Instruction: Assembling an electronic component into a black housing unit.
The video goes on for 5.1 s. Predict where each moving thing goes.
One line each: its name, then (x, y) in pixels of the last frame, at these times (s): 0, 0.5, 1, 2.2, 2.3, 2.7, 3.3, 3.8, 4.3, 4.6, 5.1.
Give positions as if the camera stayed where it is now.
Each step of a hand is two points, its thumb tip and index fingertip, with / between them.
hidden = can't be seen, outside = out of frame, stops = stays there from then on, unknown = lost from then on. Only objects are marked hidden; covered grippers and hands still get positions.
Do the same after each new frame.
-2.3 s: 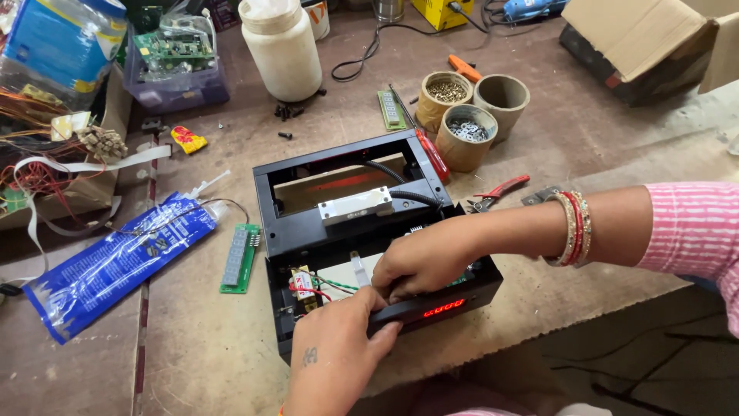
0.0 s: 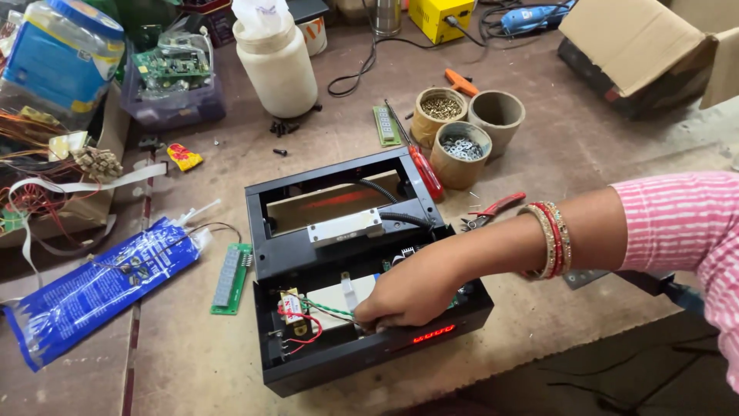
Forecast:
right hand: (384, 334)/(379, 330) (385, 330)/(378, 333) (393, 328)/(389, 326) (397, 330)/(392, 328) (400, 329)/(389, 328) (401, 330)/(393, 328) (397, 333)/(389, 329) (524, 14)/(503, 26) (483, 224)/(480, 206) (476, 272)/(466, 247) (501, 256)/(493, 237)

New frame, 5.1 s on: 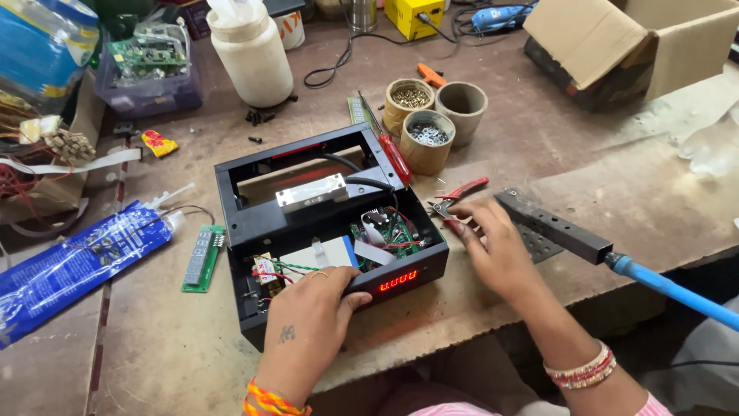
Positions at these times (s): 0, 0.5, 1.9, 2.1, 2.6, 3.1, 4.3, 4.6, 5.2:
black metal housing with red LED display: (328, 231) (326, 242) (322, 226) (316, 218) (314, 221) (314, 220) (318, 217) stops
red-handled screwdriver: (385, 139) (396, 141) (529, 275) (505, 322) (492, 336) (495, 338) (516, 334) (513, 335) (518, 326)
left hand: (368, 295)/(352, 277) (361, 305)/(349, 286) (408, 234)/(418, 226) (404, 228)/(415, 219) (401, 229)/(408, 224) (402, 227)/(409, 222) (397, 223)/(416, 221) stops
right hand: (462, 227)/(455, 209) (400, 175)/(400, 170) (519, 341)/(492, 293) (512, 372)/(511, 331) (500, 383)/(508, 330) (505, 385)/(509, 330) (540, 364)/(534, 335) (529, 365)/(525, 335) (543, 336)/(529, 338)

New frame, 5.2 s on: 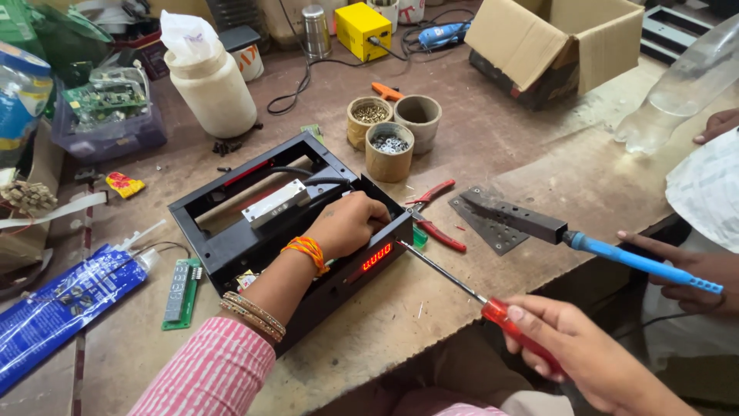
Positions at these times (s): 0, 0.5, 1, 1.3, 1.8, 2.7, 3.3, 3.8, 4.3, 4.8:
red-handled screwdriver: (485, 303) (489, 302) (487, 302) (495, 298) (489, 300) (494, 39) (488, 342) (471, 316) (471, 313) (475, 309)
left hand: (370, 228)/(387, 222) (374, 229)/(389, 223) (373, 225)/(390, 219) (376, 226)/(392, 222) (372, 226)/(390, 221) (384, 239)/(392, 234) (384, 238)/(391, 233) (381, 227)/(387, 222) stops
right hand: (512, 312)/(502, 318) (511, 333)/(507, 295) (506, 343)/(504, 305) (519, 331)/(516, 288) (499, 345)/(503, 295) (484, 62)/(482, 57) (501, 384)/(490, 321) (481, 352)/(470, 297) (481, 352)/(471, 294) (487, 349)/(475, 288)

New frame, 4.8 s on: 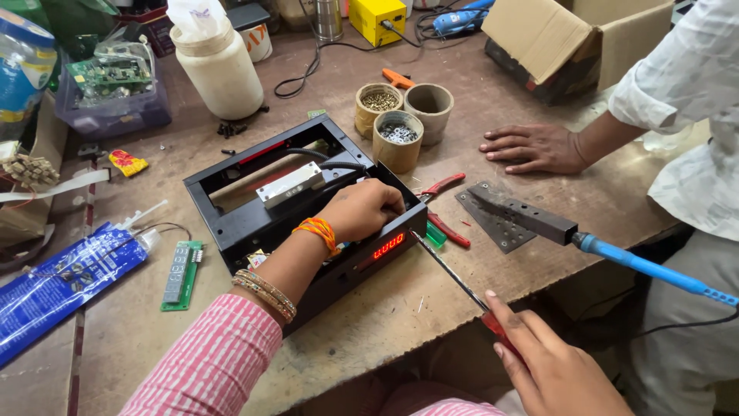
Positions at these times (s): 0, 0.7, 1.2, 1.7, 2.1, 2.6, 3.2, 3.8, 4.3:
red-handled screwdriver: (486, 311) (493, 307) (503, 293) (503, 298) (506, 294) (509, 291) (506, 296) (506, 293) (508, 288)
right hand: (497, 352)/(488, 289) (507, 346)/(510, 307) (535, 331)/(533, 288) (522, 341)/(521, 300) (525, 321)/(519, 279) (533, 322)/(530, 284) (519, 326)/(522, 287) (521, 325)/(521, 273) (535, 309)/(526, 284)

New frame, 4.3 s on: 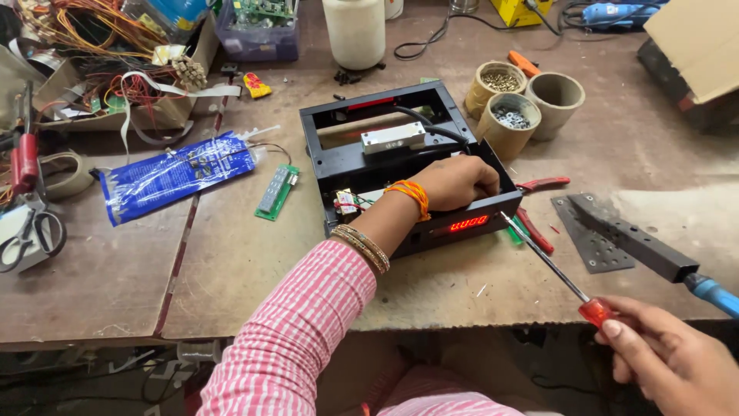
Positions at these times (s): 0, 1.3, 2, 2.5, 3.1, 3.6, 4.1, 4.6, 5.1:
black metal housing with red LED display: (408, 171) (384, 172) (389, 172) (401, 160) stops
red-handled screwdriver: (587, 302) (529, 180) (523, 241) (528, 288) (513, 298) (516, 295) (515, 296) (522, 292) (525, 287)
left hand: (484, 197)/(492, 197) (443, 224)/(438, 200) (416, 232)/(410, 214) (425, 219)/(427, 199) (423, 192)/(431, 186) (426, 191)/(431, 186) (425, 191)/(430, 186) (426, 190)/(433, 188) (433, 183)/(430, 194)
right hand: (612, 332)/(609, 304) (516, 213)/(533, 172) (520, 288)/(544, 231) (534, 332)/(543, 288) (529, 341)/(533, 296) (528, 341)/(530, 295) (528, 341)/(531, 296) (543, 338)/(538, 291) (535, 331)/(548, 282)

